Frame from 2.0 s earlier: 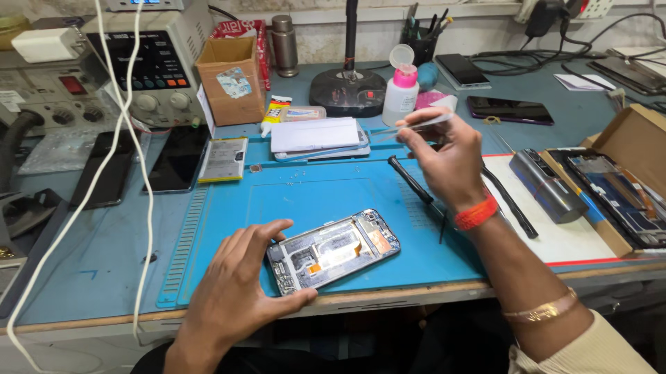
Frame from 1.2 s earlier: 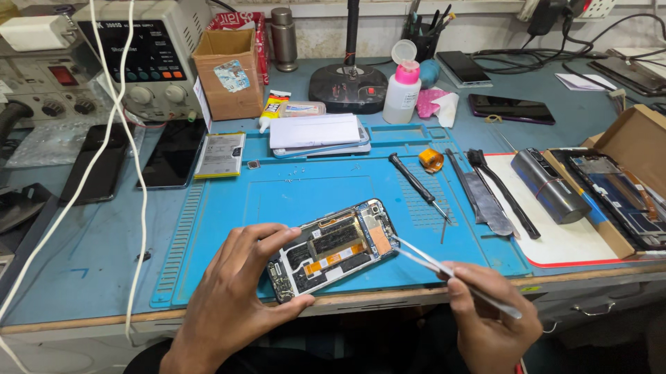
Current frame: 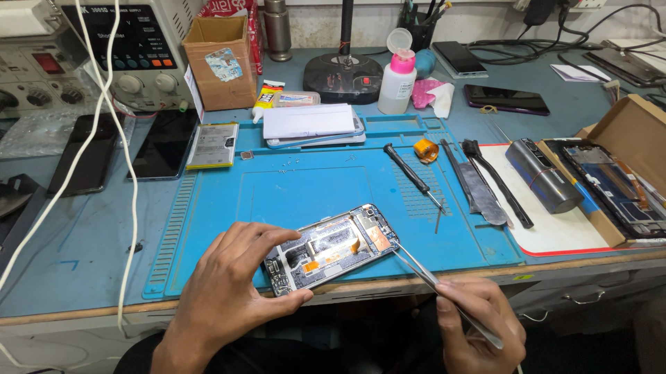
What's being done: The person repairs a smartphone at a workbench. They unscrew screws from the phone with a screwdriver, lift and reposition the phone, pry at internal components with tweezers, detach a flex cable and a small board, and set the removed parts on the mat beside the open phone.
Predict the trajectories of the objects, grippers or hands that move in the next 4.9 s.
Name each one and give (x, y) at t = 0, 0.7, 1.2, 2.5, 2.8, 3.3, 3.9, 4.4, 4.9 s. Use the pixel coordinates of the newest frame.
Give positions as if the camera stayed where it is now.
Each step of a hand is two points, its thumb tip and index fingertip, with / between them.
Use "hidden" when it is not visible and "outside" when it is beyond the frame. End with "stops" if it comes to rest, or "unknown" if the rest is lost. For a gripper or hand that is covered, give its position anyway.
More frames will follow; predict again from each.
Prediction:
opened smartphone: (330, 250) (280, 286) (283, 293) (292, 307) (304, 298) (284, 316) (272, 325) (266, 335) (273, 330)
metal tweezers: (447, 294) (385, 342) (395, 347) (414, 359) (429, 344) (414, 349) outside outside outside
small circuit board: (278, 276) (221, 316) (223, 324) (229, 339) (242, 329) (217, 349) (205, 359) (197, 371) (205, 364)
left hand: (295, 301)/(283, 242) (250, 336)/(239, 276) (253, 343)/(243, 281) (260, 363)/(248, 302) (272, 353)/(261, 293) (249, 372)/(240, 307) outside/(228, 310) outside/(222, 322) outside/(229, 319)
right hand: (429, 298)/(433, 285) (381, 338)/(385, 323) (393, 342)/(396, 332) (414, 356)/(419, 338) (423, 340)/(428, 325) (411, 344)/(411, 332) (394, 367)/(394, 350) outside outside/(385, 370)

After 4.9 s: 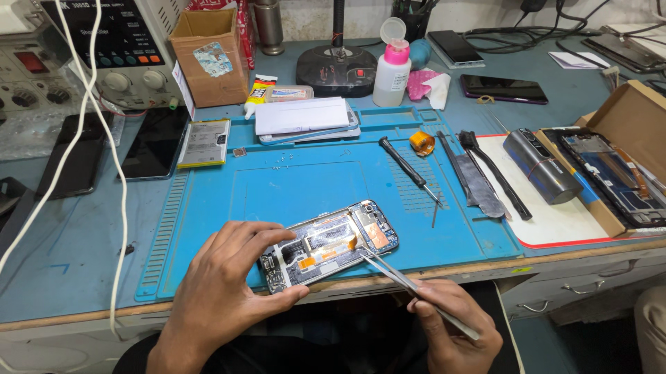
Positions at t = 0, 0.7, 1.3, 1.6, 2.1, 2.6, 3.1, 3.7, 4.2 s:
opened smartphone: (328, 246) (320, 249) (298, 240) (270, 187) (273, 199) (244, 198) (230, 201) (170, 235) (42, 292)
metal tweezers: (419, 293) (476, 274) (576, 241) (497, 186) (451, 204) (391, 226) stops
small circuit board: (273, 273) hidden hidden (269, 245) (315, 239) (307, 246) (251, 277) (189, 316) outside
left hand: (302, 292)/(290, 238) (296, 265)/(272, 195) (270, 229)/(281, 223) (243, 193)/(262, 174) (255, 193)/(260, 177) (157, 204)/(228, 154) (142, 165)/(230, 122) (67, 217)/(187, 154) outside/(78, 174)
right hand: (418, 300)/(424, 284) (481, 285)/(483, 268) (608, 243)/(637, 198) (493, 164)/(503, 137) (442, 168)/(457, 137) (277, 278)/(299, 158) (294, 170)/(302, 126) (216, 167)/(232, 167) (124, 208)/(150, 209)

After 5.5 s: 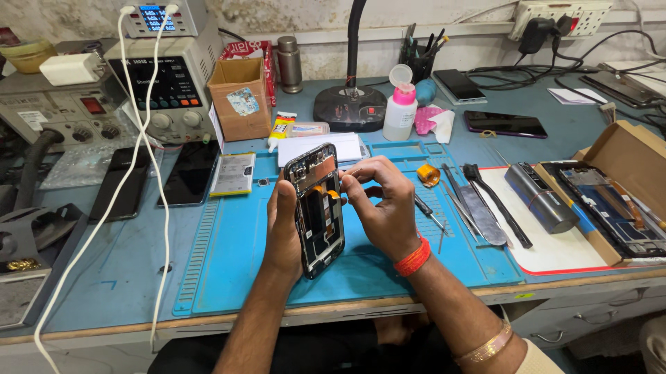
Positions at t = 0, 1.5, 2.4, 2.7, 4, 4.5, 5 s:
opened smartphone: (316, 210) (296, 191) (321, 172) (311, 166) (287, 161) (272, 164) (266, 164)
small circuit board: (328, 260) (313, 237) (337, 230) (324, 224) (304, 227) (299, 231) (297, 233)
thin white antenna cable: hidden (334, 167) (368, 137) (383, 148) (364, 173) (364, 172) (363, 149)
left hand: (278, 186)/(315, 163) (251, 163)/(306, 157) (277, 110)/(323, 89) (271, 117)/(317, 94) (230, 101)/(288, 75) (205, 97)/(268, 71) (192, 98)/(256, 72)
right hand: (344, 176)/(343, 175) (344, 157)/(344, 161) (360, 132)/(360, 122) (345, 148)/(346, 133) (359, 135)/(368, 137) (345, 138)/(351, 132) (403, 90)/(442, 54)

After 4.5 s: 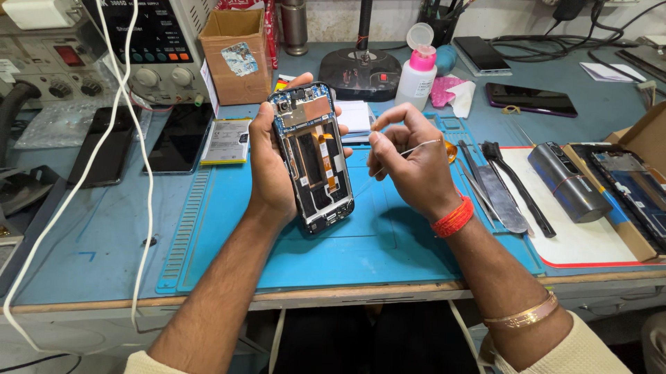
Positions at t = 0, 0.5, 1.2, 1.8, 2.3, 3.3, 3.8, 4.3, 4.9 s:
thin white antenna cable: (387, 166) (388, 147) (384, 137) (385, 137) (386, 137) hidden hidden hidden hidden
left hand: (261, 102)/(308, 76) (248, 102)/(298, 76) (252, 105)/(299, 79) (265, 102)/(310, 92) stops
right hand: (373, 136)/(377, 131) (428, 101)/(462, 68) (438, 99)/(446, 78) (338, 215)/(344, 172) (342, 241)/(343, 217) (339, 241)/(353, 216) (342, 240)/(340, 219) (346, 238)/(348, 222) (341, 239)/(340, 216)

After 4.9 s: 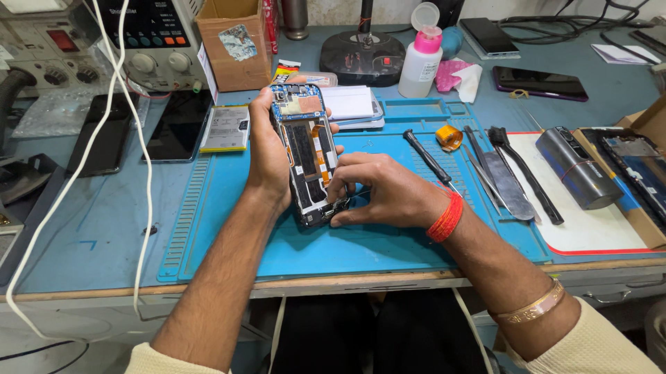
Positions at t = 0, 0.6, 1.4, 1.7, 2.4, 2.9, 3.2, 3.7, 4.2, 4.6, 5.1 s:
opened smartphone: (307, 155) (309, 154) (301, 151) (301, 151) (253, 145) (263, 157) (266, 157) (307, 152) (348, 168) (338, 187) (345, 215)
black precision screwdriver: (430, 160) (430, 160) (430, 160) (430, 160) (430, 160) (430, 160) (430, 160) (430, 160) (430, 160) (441, 164) (432, 130)
small circuit board: (334, 209) (337, 206) (340, 207) (340, 207) (358, 145) (328, 159) (341, 153) stops
thin white antenna cable: hidden hidden hidden hidden hidden hidden (349, 133) (370, 129) (411, 107) (412, 119) (412, 119)
left hand: (262, 89)/(307, 80) (263, 89)/(307, 78) (253, 90)/(298, 77) (251, 89)/(297, 77) (186, 101)/(229, 69) (203, 107)/(244, 81) (208, 111)/(248, 84) (249, 93)/(300, 68) (296, 91)/(331, 83) (279, 145)/(275, 119) (336, 231)/(317, 165)
right hand: (336, 226)/(335, 203) (340, 219)/(342, 200) (342, 216)/(347, 203) (342, 214)/(347, 201) (356, 154)/(359, 141) (337, 161)/(337, 153) (342, 116)/(345, 100) (358, 129)/(366, 126) (401, 80)/(404, 88) (412, 127)/(422, 117) (424, 129)/(428, 70)

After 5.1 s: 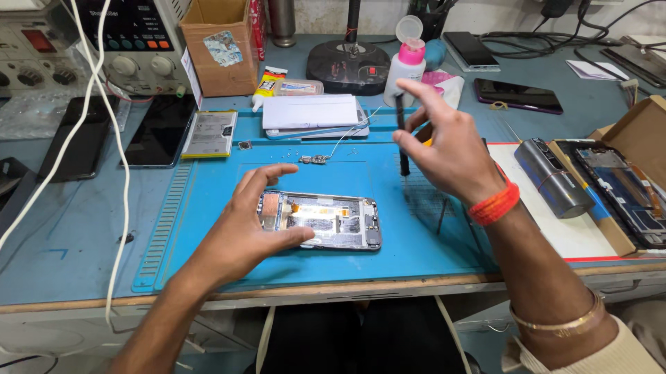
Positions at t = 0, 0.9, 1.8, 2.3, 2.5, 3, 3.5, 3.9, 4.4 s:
opened smartphone: (318, 221) (348, 215) (342, 220) (335, 221) stops
black precision screwdriver: (402, 140) (425, 153) (415, 164) (415, 161) (405, 163) (416, 157) (412, 159) stops
left hand: (310, 237)/(293, 171) (334, 254)/(332, 181) (331, 251)/(326, 183) (403, 197)/(409, 133) (398, 200)/(396, 139) (409, 199)/(411, 135) (418, 204)/(408, 123) (407, 202)/(403, 133) (401, 198)/(399, 138)
right hand: (398, 139)/(403, 82) (415, 151)/(438, 108) (396, 171)/(424, 116) (395, 174)/(420, 118) (394, 177)/(411, 119) (396, 170)/(421, 117) (395, 177)/(420, 118) (397, 178)/(417, 109) (405, 171)/(422, 109)

